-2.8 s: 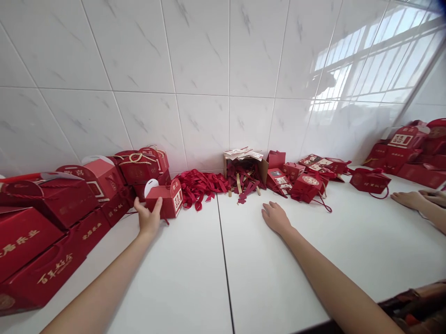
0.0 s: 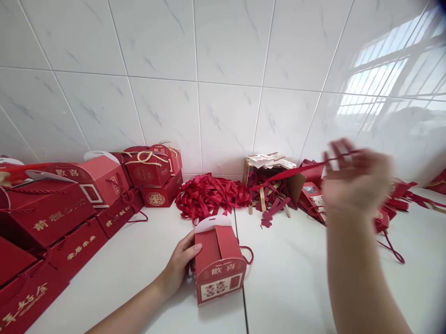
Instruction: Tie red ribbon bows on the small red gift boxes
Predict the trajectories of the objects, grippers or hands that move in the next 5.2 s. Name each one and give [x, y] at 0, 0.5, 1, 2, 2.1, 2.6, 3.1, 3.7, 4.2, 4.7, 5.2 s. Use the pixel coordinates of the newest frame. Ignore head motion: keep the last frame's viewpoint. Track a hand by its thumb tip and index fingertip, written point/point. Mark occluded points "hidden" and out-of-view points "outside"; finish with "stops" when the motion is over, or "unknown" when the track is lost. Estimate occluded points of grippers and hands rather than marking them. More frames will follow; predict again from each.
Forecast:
small red gift box: [219, 263] [229, 254] [233, 260] [233, 260] [233, 261] [233, 265] [226, 257] [227, 258] [237, 261] [242, 268] [242, 273]
red satin ribbon: [303, 169] [389, 283] [310, 292] [301, 290] [302, 289] [287, 292] [275, 287] [322, 256] [274, 262] [283, 284] [277, 285]
left hand: [204, 242]/[212, 227] [215, 230]/[200, 216] [232, 234]/[246, 235] [236, 234]/[247, 236] [237, 233]/[247, 239] [236, 212]/[244, 214] [222, 217]/[216, 217] [220, 220]/[202, 236] [231, 233]/[224, 235] [230, 237]/[228, 228] [227, 239]/[229, 230]
right hand: [359, 154]/[336, 145] [354, 209]/[334, 204] [271, 251]/[278, 260] [261, 237]/[260, 255] [259, 239]/[259, 255] [251, 225]/[247, 223] [325, 193]/[315, 203] [410, 173]/[411, 185] [253, 214]/[260, 227] [243, 222]/[245, 232] [238, 223]/[240, 236]

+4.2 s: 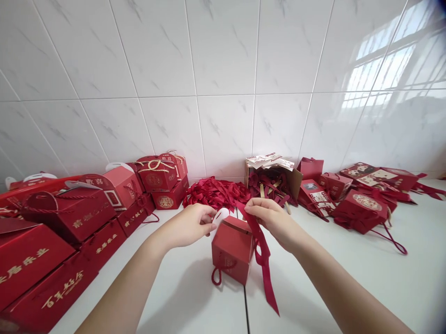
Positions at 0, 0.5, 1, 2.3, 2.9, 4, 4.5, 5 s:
small red gift box: [233, 249] [238, 255] [237, 258] [240, 260] [241, 258] [232, 254] stops
red satin ribbon: [261, 246] [268, 264] [266, 266] [266, 264] [258, 241] [235, 226] [235, 226] [237, 229]
left hand: [225, 224]/[221, 228] [226, 228]/[226, 222] [223, 230]/[227, 224] [223, 220]/[226, 224] [194, 185]/[183, 170] [209, 202]/[202, 210] [186, 190]/[192, 185] [204, 190]/[205, 187]
right hand: [243, 207]/[250, 218] [236, 215]/[238, 223] [231, 216]/[234, 227] [230, 224]/[234, 232] [268, 245]/[287, 245] [258, 217]/[271, 212] [279, 198]/[268, 192] [279, 189]/[278, 192]

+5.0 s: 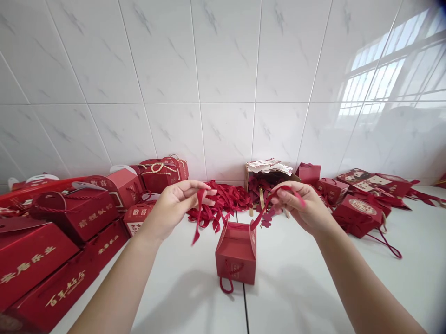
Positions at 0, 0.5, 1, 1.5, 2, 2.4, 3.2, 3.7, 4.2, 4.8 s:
small red gift box: [236, 253] [246, 277] [248, 276] [241, 280] [241, 281] [241, 283] [242, 282] [243, 287] [240, 282] [249, 286]
red satin ribbon: [238, 229] [245, 245] [247, 243] [239, 247] [239, 249] [239, 250] [240, 254] [241, 254] [237, 254] [246, 261]
left hand: [208, 192]/[208, 189] [201, 185]/[207, 188] [208, 188]/[216, 198] [213, 189]/[218, 202] [244, 208]/[244, 224] [232, 207]/[224, 227] [165, 253]/[150, 261] [230, 260]/[217, 252] [234, 256]/[227, 257] [214, 257]/[207, 275]
right hand: [278, 192]/[277, 195] [286, 181]/[283, 188] [303, 175]/[296, 181] [282, 179]/[283, 196] [245, 217]/[239, 214] [254, 219]/[240, 222] [315, 253]/[321, 263] [261, 249]/[249, 233] [251, 257]/[251, 233] [278, 238]/[290, 259]

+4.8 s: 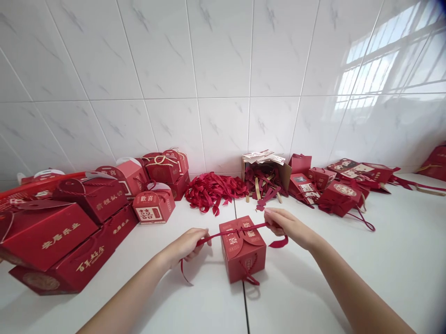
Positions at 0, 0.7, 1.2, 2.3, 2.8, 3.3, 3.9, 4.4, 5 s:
small red gift box: [242, 249] [232, 266] [230, 270] [225, 261] [223, 259] [258, 236] [304, 215] [332, 171] [329, 167]
red satin ribbon: [240, 231] [232, 232] [232, 243] [226, 242] [224, 239] [238, 226] [321, 237] [326, 159] hidden
left hand: [214, 230]/[208, 245] [224, 237]/[233, 243] [220, 244]/[234, 245] [216, 241]/[213, 255] [208, 234]/[201, 246] [211, 239]/[216, 230] [220, 248]/[225, 233] [220, 251]/[228, 235] [195, 226]/[192, 213]
right hand: [266, 211]/[275, 226] [236, 235]/[233, 240] [236, 248]/[241, 249] [249, 237]/[254, 243] [252, 248]/[253, 244] [269, 225]/[267, 190] [304, 219]/[313, 194] [354, 168]/[339, 169] [249, 207]/[248, 195]

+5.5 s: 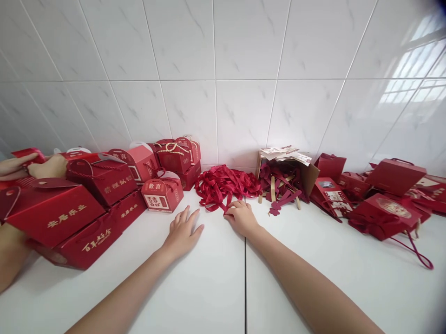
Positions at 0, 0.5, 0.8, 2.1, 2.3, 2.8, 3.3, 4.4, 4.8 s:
small red gift box: [162, 193] [162, 193] [162, 193] [212, 227] [232, 249] [230, 247] [228, 247] [227, 248] [219, 243]
red satin ribbon: [227, 204] [228, 209] [228, 211] [272, 255] [289, 272] [288, 271] [295, 270] [287, 252] [279, 249]
left hand: [201, 225]/[199, 211] [201, 225]/[198, 212] [193, 219]/[190, 211] [196, 224]/[199, 219] [204, 229]/[198, 230] [205, 229]/[203, 239] [196, 214]/[191, 231] [214, 232]/[207, 221] [204, 226]/[193, 212]
right hand: [226, 215]/[225, 217] [239, 199]/[237, 200] [231, 216]/[232, 222] unknown

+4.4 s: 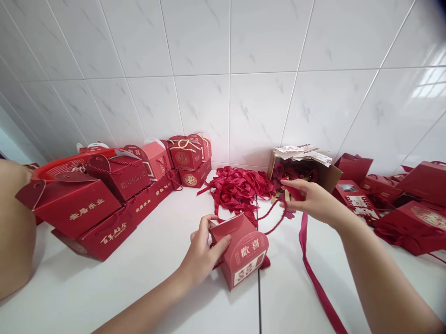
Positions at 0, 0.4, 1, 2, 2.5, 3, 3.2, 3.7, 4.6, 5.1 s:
small red gift box: [240, 250] [232, 244] stops
red satin ribbon: [307, 260] [300, 258] [289, 264] [284, 265] [272, 282] [267, 280] [267, 283] [265, 281] [267, 277] [268, 270]
left hand: [227, 233]/[219, 220] [217, 226]/[205, 210] [220, 236]/[222, 215] [216, 247]/[233, 238] [217, 250]/[239, 237] [218, 249]/[241, 233] [219, 250]/[241, 232] [217, 249]/[237, 225] [219, 251]/[240, 231] [217, 235]/[221, 207]
right hand: [282, 203]/[279, 183] [278, 201]/[270, 192] [256, 230]/[247, 215] [257, 235]/[245, 216] [256, 232]/[246, 217] [250, 234]/[240, 220] [250, 236]/[240, 221] [243, 232]/[238, 227] [241, 229]/[237, 222] [251, 210]/[249, 220]

